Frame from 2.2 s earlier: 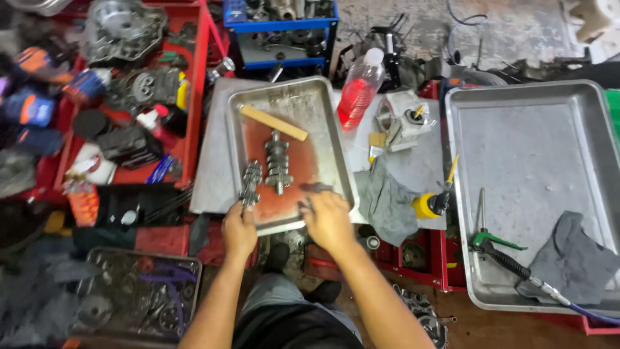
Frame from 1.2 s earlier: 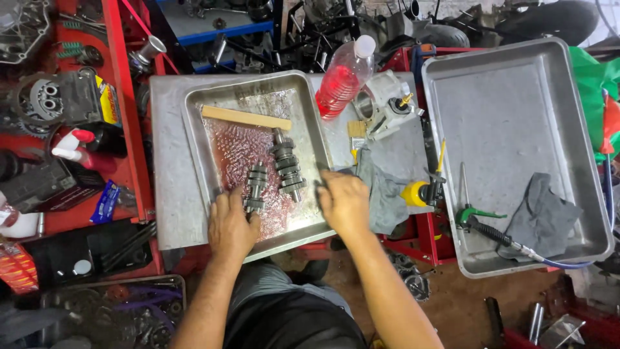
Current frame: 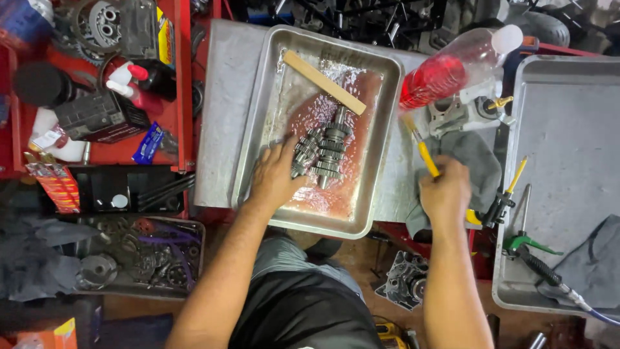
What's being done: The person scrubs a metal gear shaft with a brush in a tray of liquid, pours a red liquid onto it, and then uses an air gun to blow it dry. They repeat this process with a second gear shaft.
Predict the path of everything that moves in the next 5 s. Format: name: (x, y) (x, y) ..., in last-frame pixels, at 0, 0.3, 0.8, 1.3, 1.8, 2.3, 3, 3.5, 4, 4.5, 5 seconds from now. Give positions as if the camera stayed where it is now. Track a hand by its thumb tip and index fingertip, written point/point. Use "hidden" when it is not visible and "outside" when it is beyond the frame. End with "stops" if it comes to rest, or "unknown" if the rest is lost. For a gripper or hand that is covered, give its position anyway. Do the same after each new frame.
slim metal gear shaft: (305, 155) (298, 150) (293, 141) (295, 141) (291, 153) (294, 153) (290, 149) (295, 138) (303, 154) (298, 155) (294, 155)
yellow-handled brush: (426, 157) (385, 181) (310, 146) (315, 140) (327, 147) (319, 166) (325, 160) (319, 129) (326, 132) (304, 153) (303, 144)
left hand: (304, 180)/(296, 137) (303, 175)/(290, 138) (304, 154)/(290, 138) (305, 158)/(284, 131) (281, 121)/(289, 124) (280, 122)/(290, 130) (276, 126)/(283, 130) (304, 149)/(295, 131) (306, 166)/(294, 137) (298, 161)/(291, 138) (303, 167)/(289, 139)
right hand: (428, 179)/(437, 164) (396, 190)/(406, 181) (297, 152)/(294, 141) (318, 146)/(316, 136) (299, 152)/(303, 139) (313, 169)/(317, 162) (307, 160)/(315, 154) (321, 138)/(323, 125) (316, 138)/(321, 131) (290, 160)/(298, 156) (295, 150)/(301, 145)

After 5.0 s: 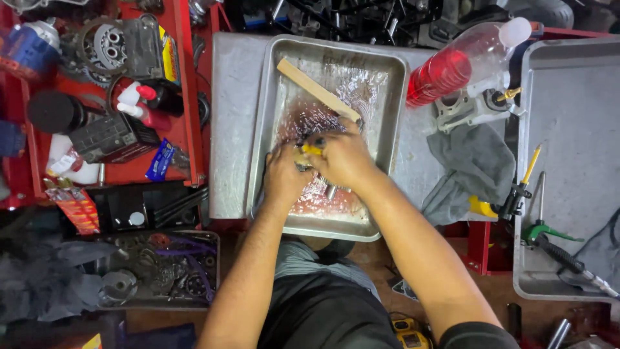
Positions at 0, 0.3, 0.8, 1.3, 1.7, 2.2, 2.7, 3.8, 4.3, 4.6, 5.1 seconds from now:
slim metal gear shaft: (302, 160) (301, 154) (295, 168) (299, 166) (300, 167) (297, 159) (308, 166) (297, 143) (298, 142) (294, 142) (291, 145)
yellow-handled brush: (311, 149) (326, 145) (336, 154) (333, 137) (328, 132) (327, 131) (335, 151) (344, 171) (328, 183) (338, 175) (324, 170)
left hand: (311, 171)/(296, 144) (305, 166)/(297, 139) (282, 134)/(300, 149) (284, 135)/(295, 134) (310, 152)/(302, 137) (303, 145)/(294, 125) (285, 125)/(297, 130) (287, 124)/(292, 127) (292, 125)/(300, 127) (280, 124)/(297, 130) (288, 122)/(310, 134)
right hand: (304, 156)/(309, 151) (326, 151)/(329, 144) (320, 160)/(324, 153) (328, 143)/(334, 131) (311, 145)/(313, 126) (325, 140)/(327, 124) (321, 154)/(329, 145) (322, 170)/(330, 166) (308, 185)/(317, 180) (325, 177)/(330, 168) (308, 172)/(314, 166)

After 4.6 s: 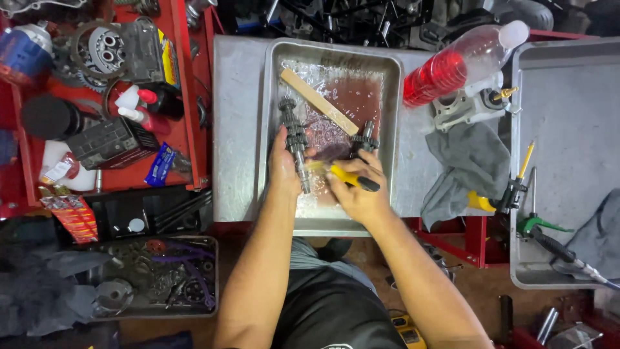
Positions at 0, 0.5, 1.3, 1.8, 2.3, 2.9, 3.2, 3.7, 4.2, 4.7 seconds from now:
slim metal gear shaft: (295, 143) (293, 146) (297, 158) (301, 152) (304, 161) (305, 159) (302, 158) (301, 164) (305, 165) (300, 162)
yellow-handled brush: (342, 174) (328, 170) (327, 140) (334, 140) (333, 147) (331, 151) (336, 144) (340, 133) (324, 159) (326, 137)
left hand: (281, 126)/(298, 132) (290, 123)/(311, 135) (288, 134)/(300, 147) (286, 128)/(299, 138) (288, 135)/(301, 144) (290, 130)/(295, 140) (279, 121)/(305, 144) (295, 135)/(301, 140) (292, 138)/(303, 145) (321, 152)/(312, 145)
right hand: (329, 177)/(334, 168) (312, 173)/(318, 166) (316, 146)/(324, 140) (326, 142)/(336, 139) (318, 151)/(323, 144) (314, 154)/(317, 144) (330, 150)/(334, 141) (330, 139)/(335, 126) (312, 161)/(316, 158) (313, 143)/(320, 138)

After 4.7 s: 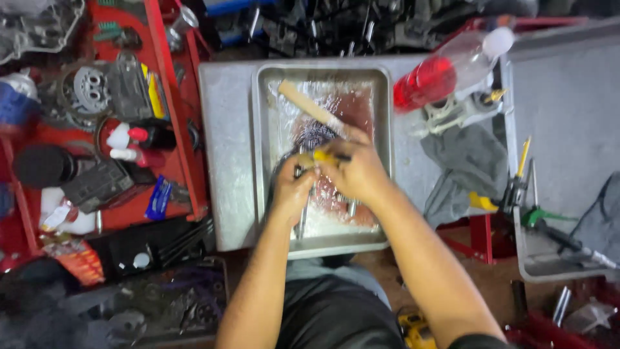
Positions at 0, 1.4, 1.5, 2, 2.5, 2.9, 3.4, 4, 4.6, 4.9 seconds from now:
slim metal gear shaft: (301, 179) (303, 146) (302, 156) (300, 156) (295, 164) (310, 167) (299, 173) (299, 159) (323, 162) (328, 165)
yellow-handled brush: (325, 156) (335, 193) (353, 182) (342, 172) (337, 186) (348, 163) (343, 238) stops
clear plastic bottle of red liquid: (449, 71) (449, 71) (449, 71) (449, 71) (449, 71) (449, 71) (449, 71) (467, 76) (409, 310) (410, 319)
left hand: (321, 167)/(311, 160) (292, 129)/(298, 134) (283, 137)/(290, 142) (289, 134)/(293, 135) (306, 152)/(294, 150) (320, 176)/(310, 155) (292, 149)/(299, 155) (285, 137)/(308, 146) (306, 138)/(323, 143) (312, 144)/(329, 149)
right hand: (312, 163)/(319, 157) (318, 196)/(324, 193) (336, 183)/(341, 176) (324, 176)/(329, 176) (331, 180)/(332, 175) (325, 166)/(333, 163) (373, 178)/(371, 144) (422, 84)/(484, 72) (404, 323)/(397, 265) (406, 326)/(388, 281)

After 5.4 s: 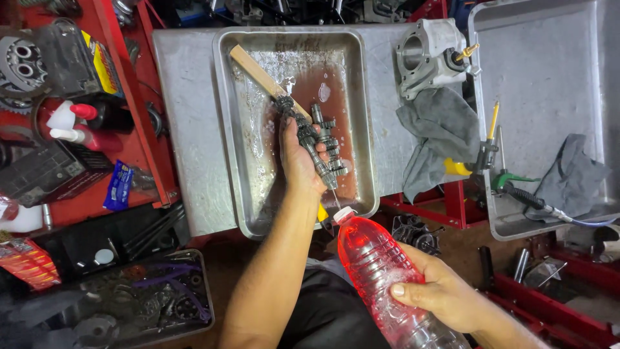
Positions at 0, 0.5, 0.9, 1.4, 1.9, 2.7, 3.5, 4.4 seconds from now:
slim metal gear shaft: (308, 139) (308, 141) (310, 140) (311, 142) (308, 141) (326, 139) (323, 135) (310, 142)
clear plastic bottle of red liquid: (392, 283) (388, 285) (389, 279) (389, 273) (411, 265) (437, 284) (439, 287) (427, 283)
left hand: (291, 119)/(312, 128) (291, 122)/(315, 132) (306, 131)/(314, 118) (299, 122)/(314, 113) (307, 130)/(294, 95) (331, 132)/(334, 123) (332, 146)/(318, 109) (307, 130)/(309, 112)
right hand: (390, 291)/(368, 253) (392, 292)/(367, 256) (392, 285)/(369, 248) (388, 281)/(363, 237) (406, 273)/(378, 223) (422, 291)/(383, 235) (417, 287)/(386, 244) (399, 275)/(373, 237)

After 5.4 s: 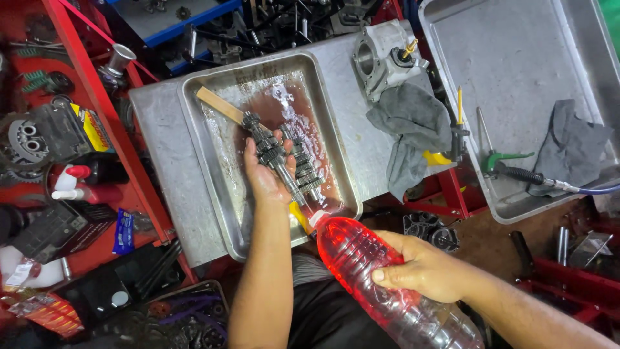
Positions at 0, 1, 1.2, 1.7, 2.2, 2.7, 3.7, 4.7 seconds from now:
slim metal gear shaft: (271, 155) (270, 155) (271, 157) (275, 161) (305, 176) (303, 178) (235, 177) (251, 186)
thick metal gear shaft: (302, 167) (302, 167) (302, 167) (302, 167) (302, 167) (302, 167) (302, 167) (279, 105)
clear plastic bottle of red liquid: (389, 283) (394, 286) (394, 285) (411, 281) (433, 287) (427, 293) (384, 116) (390, 118)
left hand: (250, 141)/(272, 133) (250, 142)/(268, 136) (251, 143)/(270, 136) (294, 161)/(284, 149) (312, 182)/(307, 166) (306, 180)/(303, 167) (220, 153)/(221, 154) (252, 166)/(245, 162)
right hand: (373, 277)/(352, 246) (378, 281)/(356, 249) (379, 282)/(356, 247) (398, 288)/(364, 238) (418, 293)/(381, 246) (415, 299)/(379, 247) (369, 149)/(421, 122) (297, 129)/(304, 99)

